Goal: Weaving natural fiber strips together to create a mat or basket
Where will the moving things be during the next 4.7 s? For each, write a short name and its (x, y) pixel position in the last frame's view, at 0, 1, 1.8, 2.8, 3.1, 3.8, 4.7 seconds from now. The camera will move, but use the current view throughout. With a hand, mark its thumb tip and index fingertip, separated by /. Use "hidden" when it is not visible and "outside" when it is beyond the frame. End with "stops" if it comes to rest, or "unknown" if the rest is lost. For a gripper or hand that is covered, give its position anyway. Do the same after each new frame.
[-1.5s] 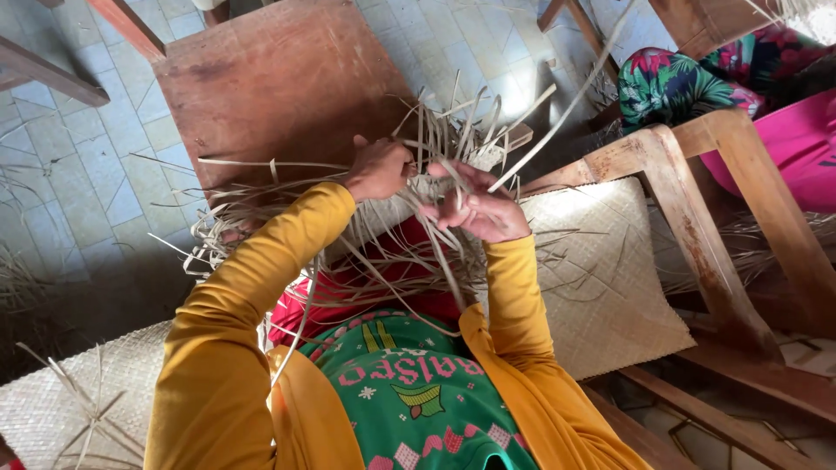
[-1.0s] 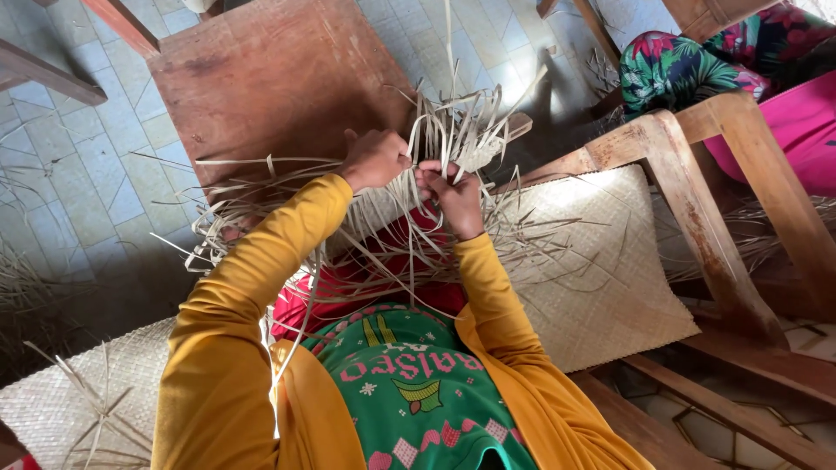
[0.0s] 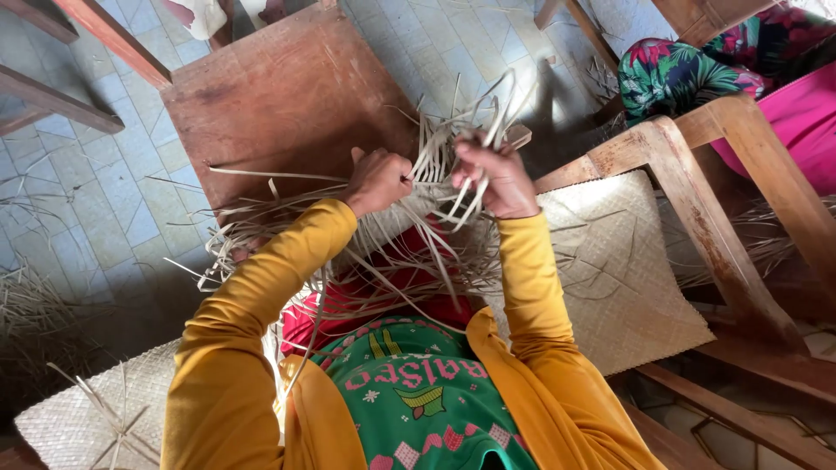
left hand: (409, 184)/(405, 188) (412, 175)/(401, 180) (419, 177)/(408, 181) (415, 184)/(407, 187) (419, 178)/(406, 181) (426, 176)/(409, 173) (419, 187)/(415, 179)
right hand: (457, 142)/(453, 141) (413, 191)/(412, 184) (419, 189)/(421, 194) (427, 169)/(429, 172) (427, 164)/(438, 166) (448, 173)/(432, 156) (441, 172)/(434, 183)

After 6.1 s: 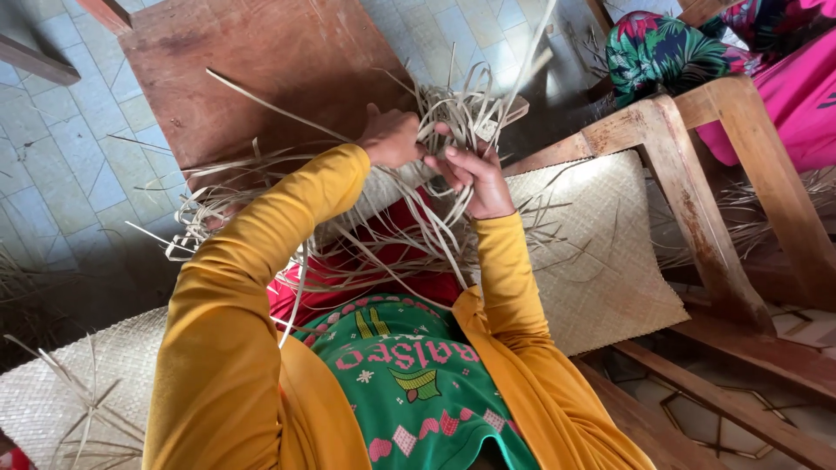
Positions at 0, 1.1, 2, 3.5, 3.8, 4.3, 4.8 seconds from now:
right hand: (444, 151)/(434, 127) (419, 167)/(421, 171) (431, 139)/(436, 140) (425, 165)/(431, 166) (435, 133)/(445, 134) (440, 141)/(447, 147) (431, 170)/(433, 166)

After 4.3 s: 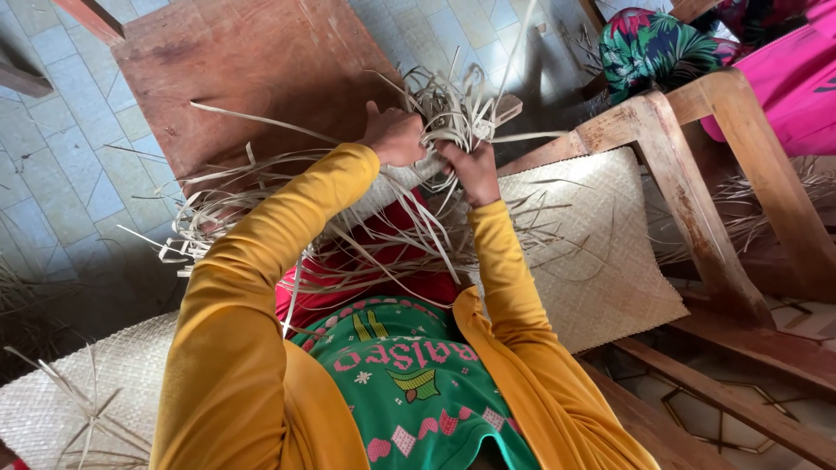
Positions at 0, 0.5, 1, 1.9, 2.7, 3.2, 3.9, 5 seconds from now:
left hand: (425, 150)/(413, 146) (425, 154)/(414, 148) (429, 158)/(420, 153) (410, 148)/(410, 156) (414, 147)/(413, 155) (468, 167)/(490, 89) (431, 89)/(461, 21) outside
right hand: (432, 142)/(439, 147) (425, 171)/(427, 167) (458, 191)/(451, 135) (643, 117)/(783, 200) (461, 191)/(486, 202) (501, 153)/(506, 146) (498, 186)/(507, 201) (478, 196)/(485, 191)

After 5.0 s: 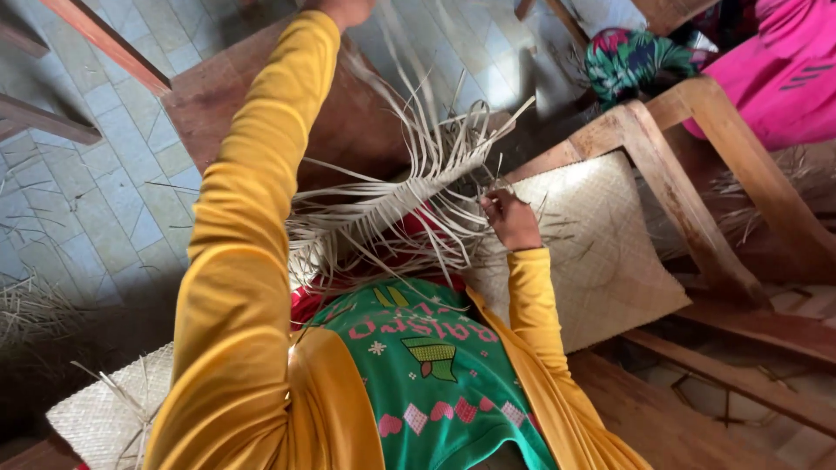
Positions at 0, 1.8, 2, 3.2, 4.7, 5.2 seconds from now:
partly woven straw piece with loose strips: (387, 208) (360, 211) (361, 210) (397, 198) (399, 202) (393, 203)
left hand: (399, 29)/(414, 30) (327, 142)/(302, 130) (202, 119)/(174, 93) (434, 149)/(430, 145) (461, 152)/(461, 147) (400, 85)/(437, 59)
right hand: (482, 200)/(488, 196) (399, 174)/(394, 168) (397, 172)/(393, 169) (425, 183)/(434, 175) (443, 172)/(446, 166) (445, 175)/(443, 175)

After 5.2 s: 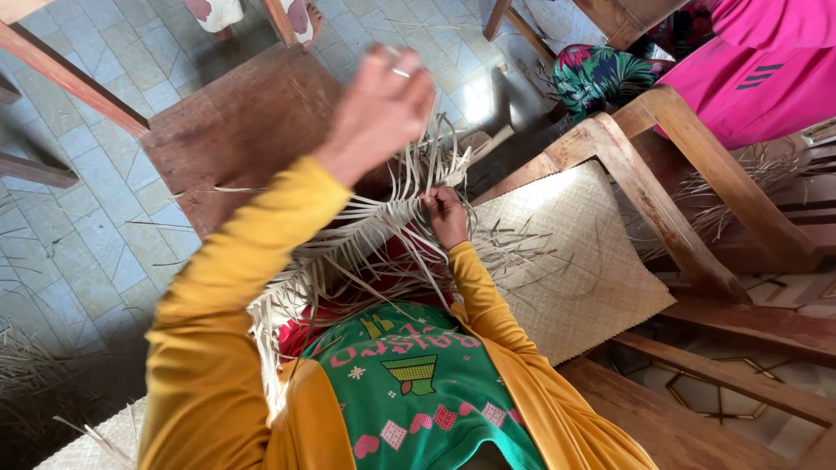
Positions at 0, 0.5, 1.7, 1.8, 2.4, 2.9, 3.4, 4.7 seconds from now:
partly woven straw piece with loose strips: (376, 227) (367, 226) (372, 222) (372, 225) (358, 232) (364, 233) (376, 225) (365, 230)
left hand: (373, 114)/(408, 88) (155, 165)/(148, 177) (428, 197)/(422, 197) (428, 197)/(421, 196) (149, 170)/(163, 176) (296, 167)/(280, 179) (392, 194)/(383, 186) (366, 194)/(367, 197)
right hand: (426, 195)/(424, 194) (417, 192)/(423, 180) (422, 189)/(424, 187) (422, 190)/(423, 189) (419, 190)/(414, 188) (428, 163)/(423, 162) (407, 147)/(411, 154) (517, 77)/(548, 55)

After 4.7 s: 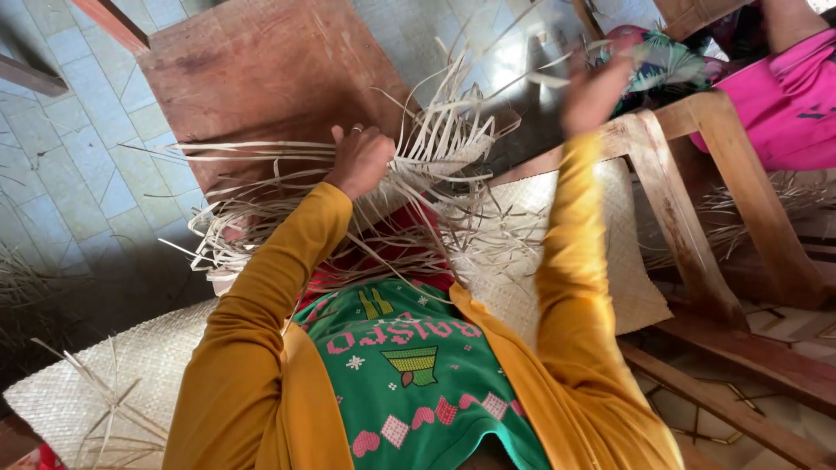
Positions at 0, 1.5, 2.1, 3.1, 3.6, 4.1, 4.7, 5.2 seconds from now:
right hand: (572, 56)/(613, 36) (389, 173)/(389, 167) (398, 168)/(396, 172) (403, 150)/(404, 148) (397, 166)/(398, 162) (426, 146)/(425, 139) (409, 162)/(408, 169) (413, 151)/(416, 149)

